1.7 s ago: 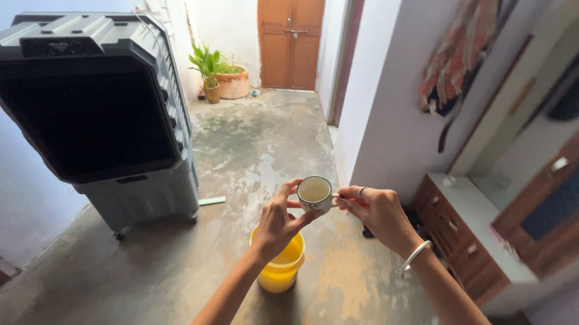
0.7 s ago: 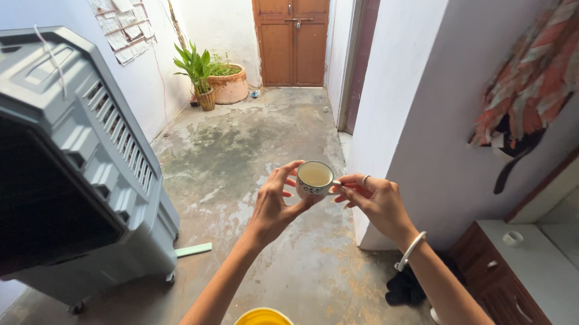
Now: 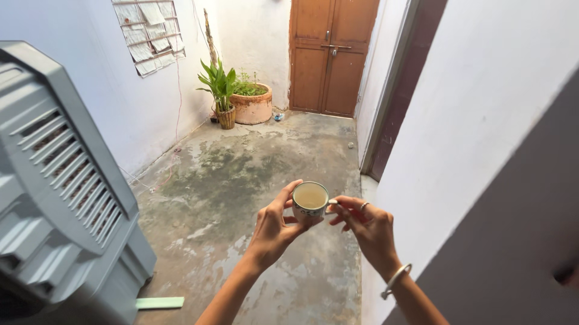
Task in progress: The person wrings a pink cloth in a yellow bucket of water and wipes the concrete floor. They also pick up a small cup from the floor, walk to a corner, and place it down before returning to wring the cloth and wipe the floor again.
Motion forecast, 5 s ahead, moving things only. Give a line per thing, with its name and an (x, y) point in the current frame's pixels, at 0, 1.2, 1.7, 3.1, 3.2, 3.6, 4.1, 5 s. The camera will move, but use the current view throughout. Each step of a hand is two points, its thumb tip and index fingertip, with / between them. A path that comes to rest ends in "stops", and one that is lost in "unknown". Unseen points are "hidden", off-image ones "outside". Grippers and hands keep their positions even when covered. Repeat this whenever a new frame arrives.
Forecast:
small white cup with green rim: (309, 201) (283, 86) (299, 65) (320, 49) (321, 46) (324, 44) (338, 41) (356, 44)
left hand: (320, 219)/(299, 180) (286, 84)/(274, 75) (301, 63)/(293, 55) (318, 45)/(318, 39) (319, 43)/(319, 37) (320, 41)/(323, 35) (332, 39)/(338, 35) (351, 45)/(360, 43)
right hand: (340, 208)/(336, 198) (296, 81)/(295, 79) (310, 60)/(308, 59) (325, 48)/(325, 48) (326, 45)/(325, 46) (327, 44)/(327, 45) (338, 43)/(340, 44) (356, 47)/(357, 49)

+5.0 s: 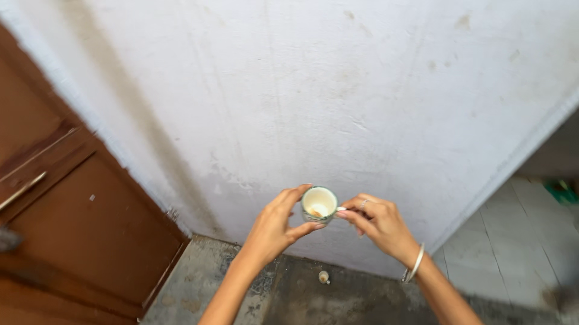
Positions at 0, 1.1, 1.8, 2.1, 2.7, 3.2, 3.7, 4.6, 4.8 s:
small white cup with green rim: (319, 204) (356, 252) (351, 287) (349, 299) (345, 285) (336, 267) (336, 267) hidden hidden
left hand: (322, 231)/(311, 187) (319, 251)/(319, 243) (312, 276)/(312, 270) (311, 281)/(311, 274) (306, 282)/(306, 277) (302, 256)/(301, 249) (308, 208)/(308, 201) outside outside
right hand: (341, 213)/(340, 212) (364, 265)/(365, 268) (353, 297)/(354, 301) (351, 306)/(353, 308) (350, 302)/(350, 293) (362, 272)/(363, 266) (391, 228)/(392, 222) unknown

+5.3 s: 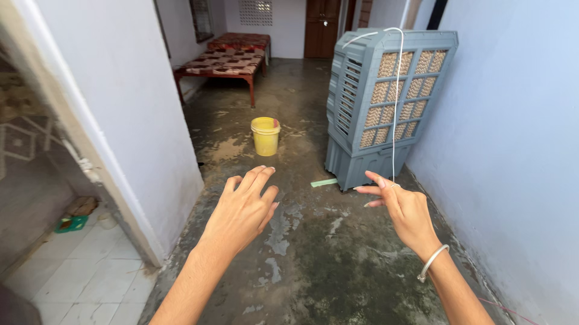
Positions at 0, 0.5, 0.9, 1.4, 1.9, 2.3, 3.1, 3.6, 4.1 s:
left hand: (274, 204)/(269, 192) (263, 137)/(263, 127) (270, 113)/(271, 106) (276, 86)/(277, 81) (250, 62)/(251, 60) (242, 51)/(244, 48) (260, 44)/(261, 42) (248, 34)/(249, 32) (261, 38)/(262, 37)
right hand: (383, 180)/(368, 179) (342, 127)/(339, 122) (320, 104)/(322, 97) (314, 81)/(315, 88) (280, 61)/(283, 56) (272, 55)/(274, 51) (281, 44)/(282, 40) (269, 40)/(271, 37) (278, 46)/(279, 43)

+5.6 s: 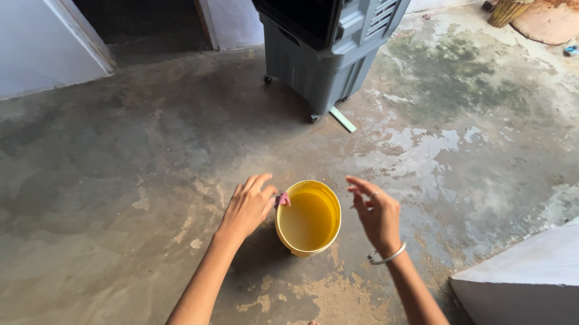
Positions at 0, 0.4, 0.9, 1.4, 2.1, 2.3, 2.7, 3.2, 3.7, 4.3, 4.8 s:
pink cloth: (283, 200) (283, 200) (287, 198) (306, 206) (325, 204) (310, 202) (306, 203) (303, 203) (306, 201) (302, 203) (303, 197)
left hand: (271, 201)/(272, 192) (290, 212)/(291, 206) (283, 202)/(284, 197) (305, 198)/(305, 188) (292, 204)/(292, 204) (292, 205)/(293, 205) (292, 205)/(294, 201) (298, 199)/(297, 197) (291, 207)/(293, 204) stops
right hand: (353, 190)/(349, 174) (339, 209)/(334, 201) (318, 204)/(316, 199) (309, 203)/(310, 198) (308, 209)/(310, 209) (301, 208)/(303, 207) (303, 196)/(305, 198) (307, 200)/(305, 196) (298, 211)/(299, 211) (297, 219)/(298, 218) (311, 187)/(313, 187)

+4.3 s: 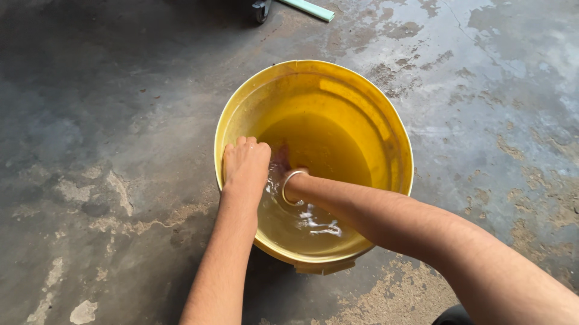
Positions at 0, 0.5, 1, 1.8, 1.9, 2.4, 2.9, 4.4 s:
pink cloth: (283, 158) (282, 139) (287, 152) (292, 169) (295, 176) (291, 159) (284, 162) (261, 118)
left hand: (254, 164)/(259, 160) (257, 161)/(257, 154) (263, 174)/(265, 171) (275, 173)/(262, 151) (267, 174)/(261, 155) (262, 171)/(260, 149) (257, 168)/(258, 154) (247, 112)/(242, 100)
right hand: (284, 193)/(286, 190) (291, 112)/(296, 110) (294, 191)/(297, 185) (291, 141)/(285, 137) (300, 176)/(291, 172) (284, 153)/(280, 141) (292, 175)/(287, 169) (274, 140)/(270, 128)

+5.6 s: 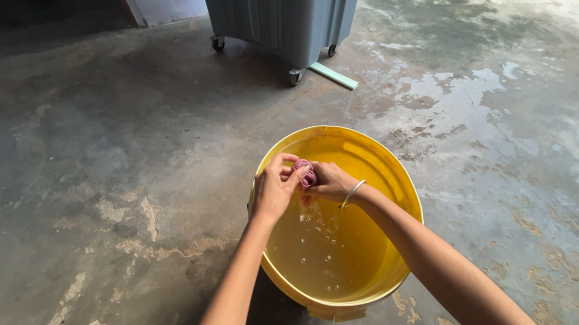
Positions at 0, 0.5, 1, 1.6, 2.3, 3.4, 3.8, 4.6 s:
pink cloth: (305, 174) (319, 200) (308, 192) (303, 189) (317, 170) (299, 190) (302, 190) (318, 176)
left hand: (301, 174)/(293, 166) (310, 188)/(323, 170) (294, 184)/(293, 188) (300, 204)/(298, 205) (279, 178)/(297, 151) (279, 188)/(281, 189) (284, 193)/(288, 193) (292, 183)/(296, 172)
right hand: (306, 197)/(307, 185) (314, 216)/(317, 222) (306, 199)/(313, 195) (305, 180)/(304, 174) (315, 188)/(316, 195) (300, 196)/(304, 201) (307, 195)/(308, 193) (327, 178)/(321, 167)

